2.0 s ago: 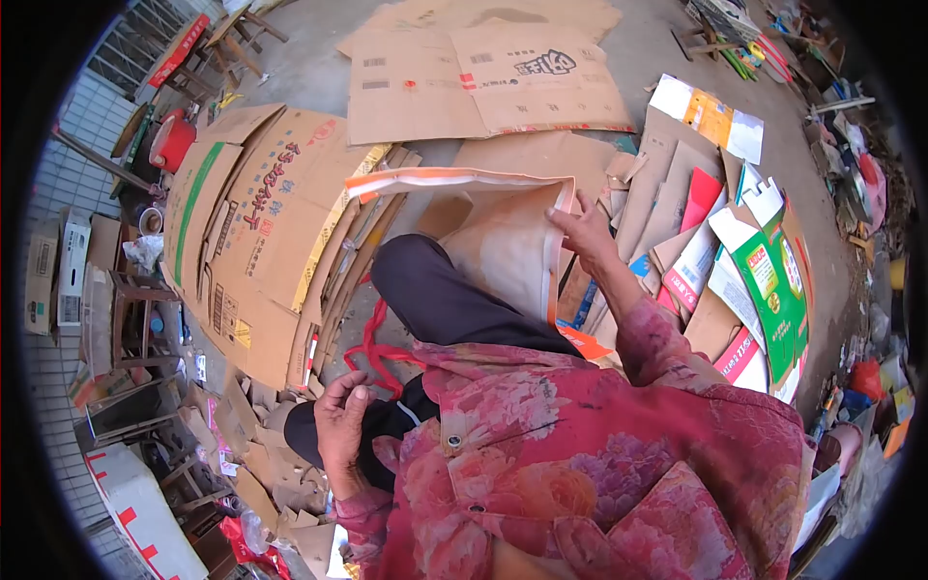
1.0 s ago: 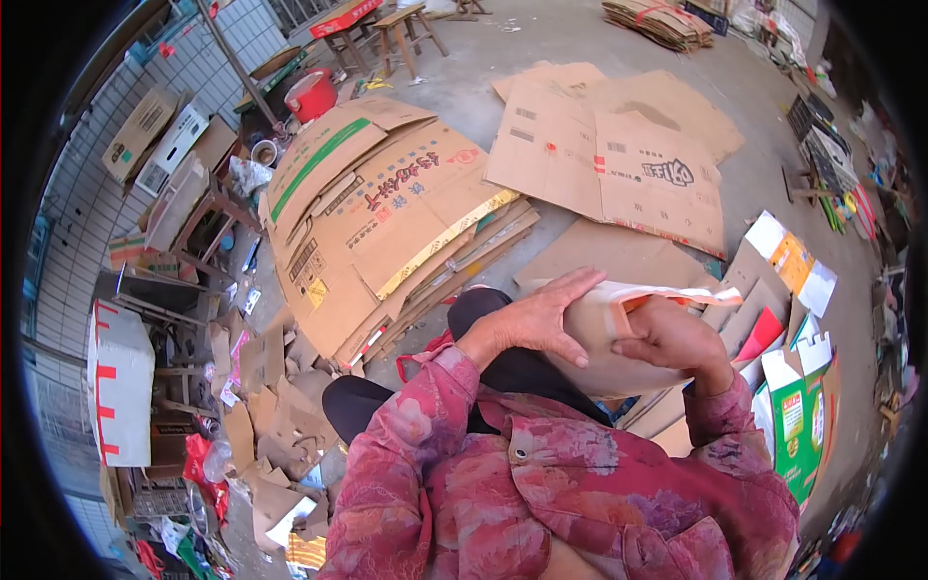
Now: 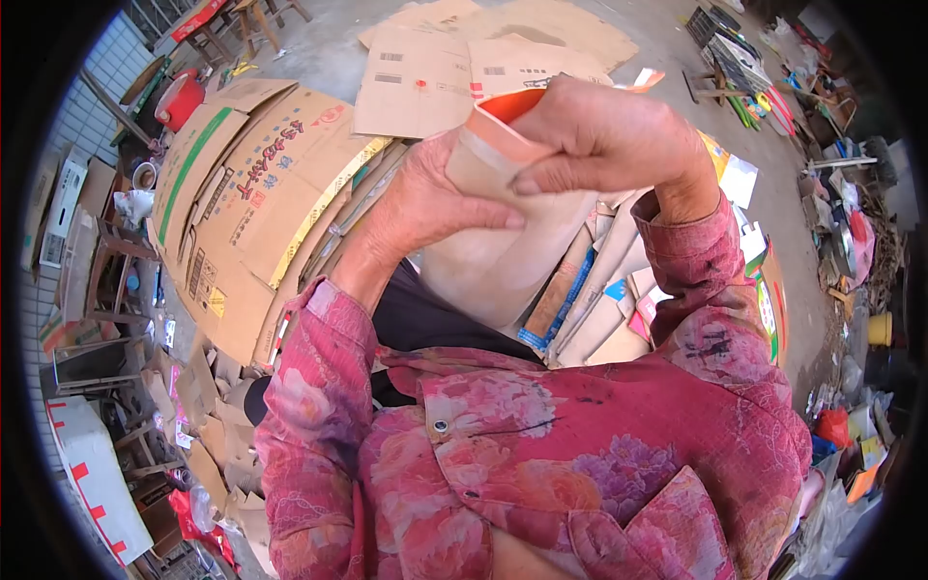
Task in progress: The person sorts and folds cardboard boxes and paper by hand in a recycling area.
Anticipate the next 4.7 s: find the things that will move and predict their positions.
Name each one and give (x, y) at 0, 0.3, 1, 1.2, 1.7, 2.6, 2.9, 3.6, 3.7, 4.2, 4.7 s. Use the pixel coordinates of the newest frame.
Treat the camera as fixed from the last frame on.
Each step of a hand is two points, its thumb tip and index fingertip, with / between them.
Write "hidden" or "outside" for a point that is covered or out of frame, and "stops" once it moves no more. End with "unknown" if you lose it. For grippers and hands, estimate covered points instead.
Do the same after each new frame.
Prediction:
white and orange paper bag: (508, 232) (523, 211) (579, 165) (559, 111) (485, 122) (226, 224) (239, 213) stops
green printed carton with brown inside: (763, 297) (763, 297) (763, 297) (763, 297) (763, 297) (763, 297) (763, 297) (763, 297) (816, 271) (823, 280) (715, 258)
left hand: (518, 237)/(517, 145) (492, 140)/(486, 116) (416, 110)/(401, 106) (357, 161)/(356, 166) (249, 283)/(257, 286) (269, 303)/(272, 301) (272, 299)/(277, 296) (316, 265)/(321, 277) (319, 264)/(323, 278) (307, 274)/(310, 289) (300, 276)/(307, 284)
right hand: (535, 194)/(543, 169) (526, 112)/(523, 33) (625, 97)/(622, 75) (671, 63)/(666, 53) (554, 66)/(549, 57) (283, 211)/(293, 219) (309, 223)/(316, 216) (709, 317)/(699, 319) (730, 324)/(717, 327) (741, 330)/(736, 331) (602, 235)/(593, 241)

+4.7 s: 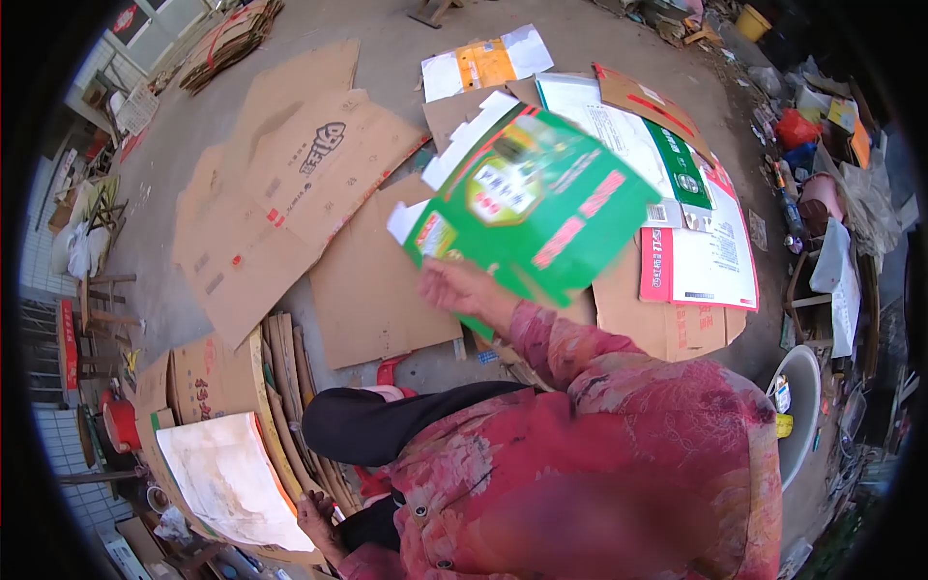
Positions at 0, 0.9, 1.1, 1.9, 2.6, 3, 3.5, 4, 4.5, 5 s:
green printed carton with brown inside: (529, 196) (468, 256) (441, 266) (348, 360) (262, 378) (223, 356) (249, 313) (268, 353) (314, 459) (208, 550)
left hand: (301, 494)/(312, 492) (300, 507)/(307, 499) (305, 478)/(303, 468) (248, 377)/(250, 358) (108, 429)/(101, 411) (156, 439)/(149, 420) (275, 444)/(275, 427) (228, 417)/(234, 389) (293, 428)/(288, 399) (219, 571)/(195, 548)
right hand: (441, 255)/(439, 268) (587, 259)/(595, 259) (535, 241)/(545, 247) (474, 366)/(453, 306) (446, 371)/(400, 347) (452, 283)/(428, 242) (379, 167)/(382, 164) (331, 306)/(295, 295) (417, 470)/(361, 433) (370, 368)/(353, 329)

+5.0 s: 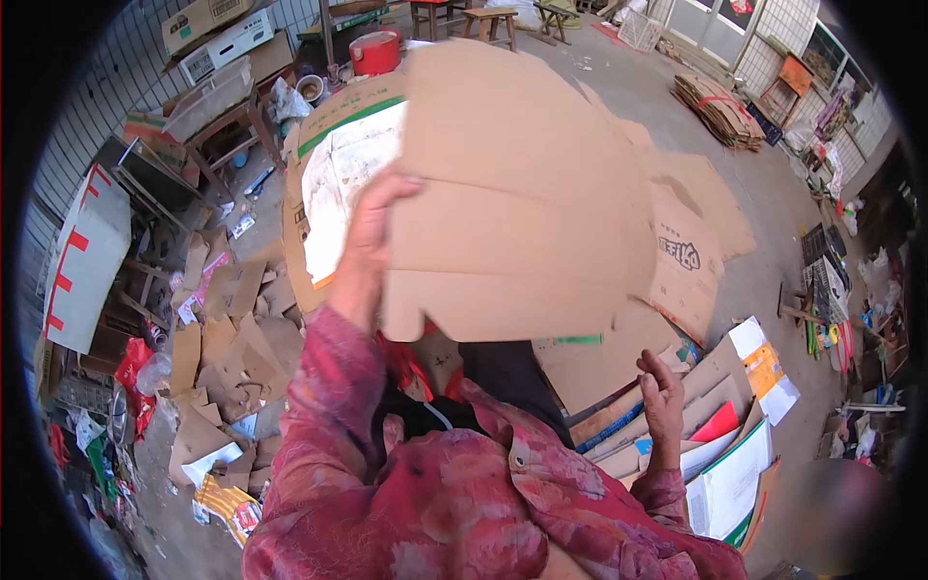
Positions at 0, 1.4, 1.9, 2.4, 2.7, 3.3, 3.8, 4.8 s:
white and orange paper bag: (341, 174) hidden hidden (394, 176) (398, 175) (534, 162) (577, 178) (371, 179)
green printed carton with brown inside: (515, 203) (383, 191) (380, 177) (348, 134) (350, 137) (370, 188) (371, 168) (284, 209)
left hand: (416, 186)/(432, 155) (369, 258)/(356, 250) (391, 243)/(383, 206) (344, 179)/(335, 169) (343, 187)/(337, 173) (394, 250)/(392, 231) (350, 207)/(348, 203) (253, 223)/(265, 221)
right hand: (644, 376)/(651, 351) (478, 221)/(479, 231) (457, 178)/(458, 181) (451, 221)/(452, 228) (438, 195)/(437, 198) (644, 191)/(635, 184) (658, 178)/(656, 173) (340, 254)/(341, 253)

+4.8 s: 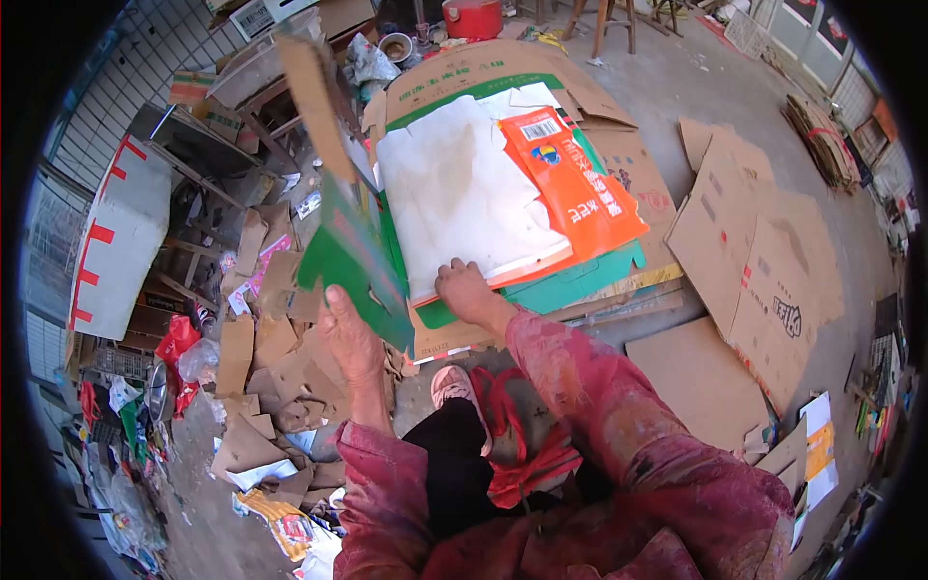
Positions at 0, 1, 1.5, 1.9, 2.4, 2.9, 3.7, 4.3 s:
white and orange paper bag: (500, 196) (605, 258) (605, 258) (621, 244) (634, 214) (638, 160) (654, 286) (676, 314)
green printed carton with brown inside: (380, 261) (502, 214) (496, 214) (497, 213) (502, 205) (480, 193) (526, 249) (527, 265)
left hand: (329, 288)/(348, 273) (427, 309)/(416, 312) (428, 298)/(421, 312) (433, 292)/(425, 297) (410, 270)/(402, 254) (361, 253)/(353, 235) (448, 310)/(444, 293) (450, 334)/(446, 316)
right hand: (449, 296)/(449, 292) (635, 294)/(629, 298) (622, 263)/(623, 274) (626, 248)/(618, 253) (612, 230)/(604, 218) (619, 191)/(602, 173) (616, 308)/(607, 296) (649, 368)/(624, 374)

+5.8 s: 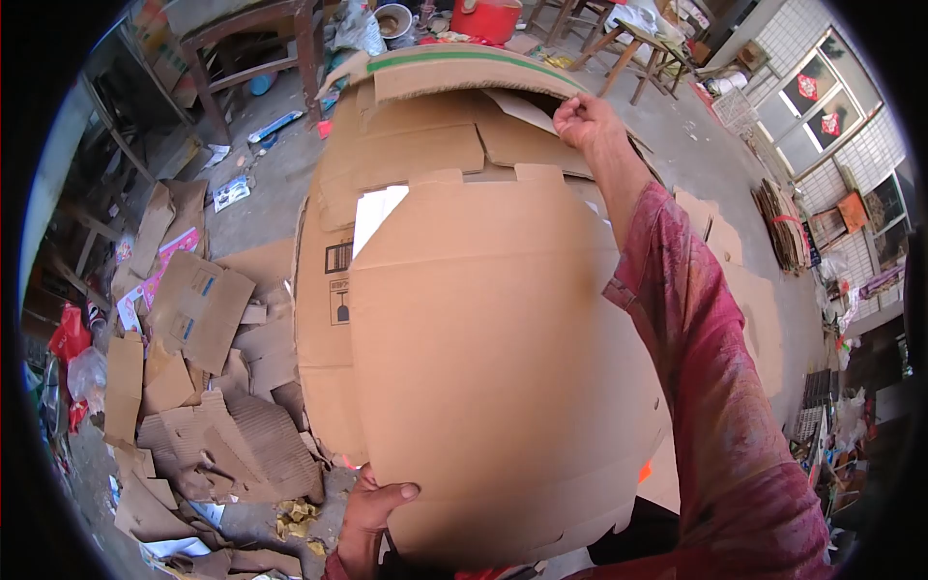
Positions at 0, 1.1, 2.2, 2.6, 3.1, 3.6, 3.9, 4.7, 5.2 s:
white and orange paper bag: (644, 473) (623, 464) hidden hidden (821, 418) (672, 400) (679, 407) (683, 423) (671, 439)
green printed carton with brown inside: (500, 362) (474, 359) (743, 568) (792, 528) (769, 464) (579, 352) (594, 348) (614, 364) (645, 364)
flattened brown box with green stripe: (464, 72) (562, 96) hidden hidden hidden hidden (849, 271) (807, 266) (796, 248)
left hand: (416, 489)/(414, 459) (323, 481)/(308, 420) unknown
right hand: (577, 94)/(573, 97) (565, 120)/(559, 127) unknown

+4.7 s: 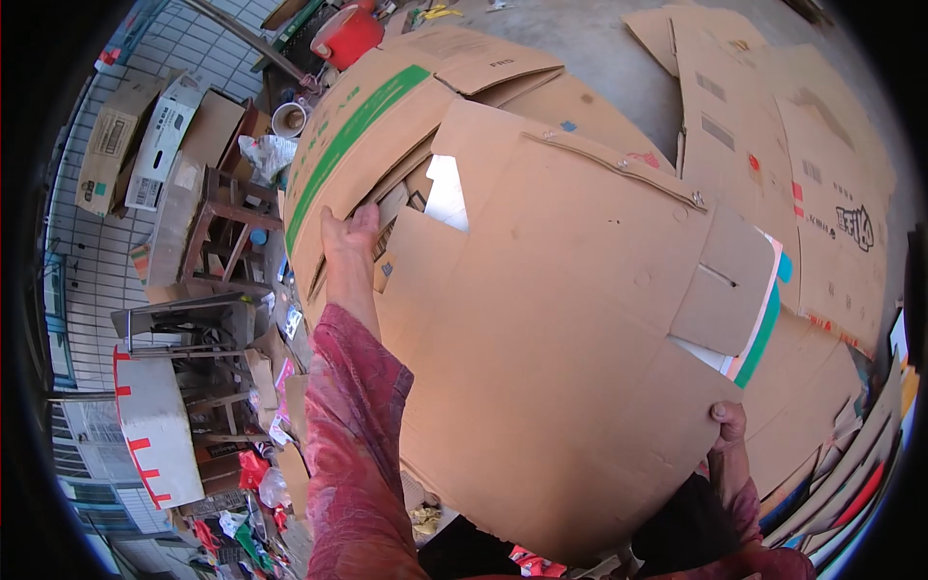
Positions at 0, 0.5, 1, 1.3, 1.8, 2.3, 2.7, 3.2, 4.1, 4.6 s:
white and orange paper bag: (747, 333) (715, 376) (641, 234) (576, 165) (530, 84) (494, 50) (609, 171) (592, 145) (595, 260) (595, 260)
green printed carton with brown inside: (558, 326) (566, 327) (495, 284) (466, 275) (467, 273) (456, 270) (482, 289) (448, 264) (477, 243) (477, 243)
flattened brown box with green stripe: (360, 138) (413, 72) outside outside outside (354, 13) outside outside (526, 40) (527, 44)
large flattened brown box with black logo: (790, 196) (790, 196) (790, 196) (790, 196) (790, 196) (790, 196) (790, 196) (790, 196) (790, 196) (817, 205)
left hand: (318, 203)/(348, 207) (295, 186)/(320, 174) (263, 89)/(277, 80) (261, 87)/(277, 75) (263, 88)/(279, 78) (267, 94)/(286, 85) (275, 81)/(295, 74) (273, 68)/(294, 61) (290, 144)/(303, 132) (294, 149)/(307, 136)
right hand: (714, 411)/(696, 375) (726, 419)/(703, 369) (668, 361)/(626, 326) (635, 266)/(584, 239) (627, 220)/(583, 200) (640, 197)/(589, 167) (656, 258)/(623, 236) (632, 231)/(596, 214) (718, 296)/(703, 300) (776, 276)/(774, 281)

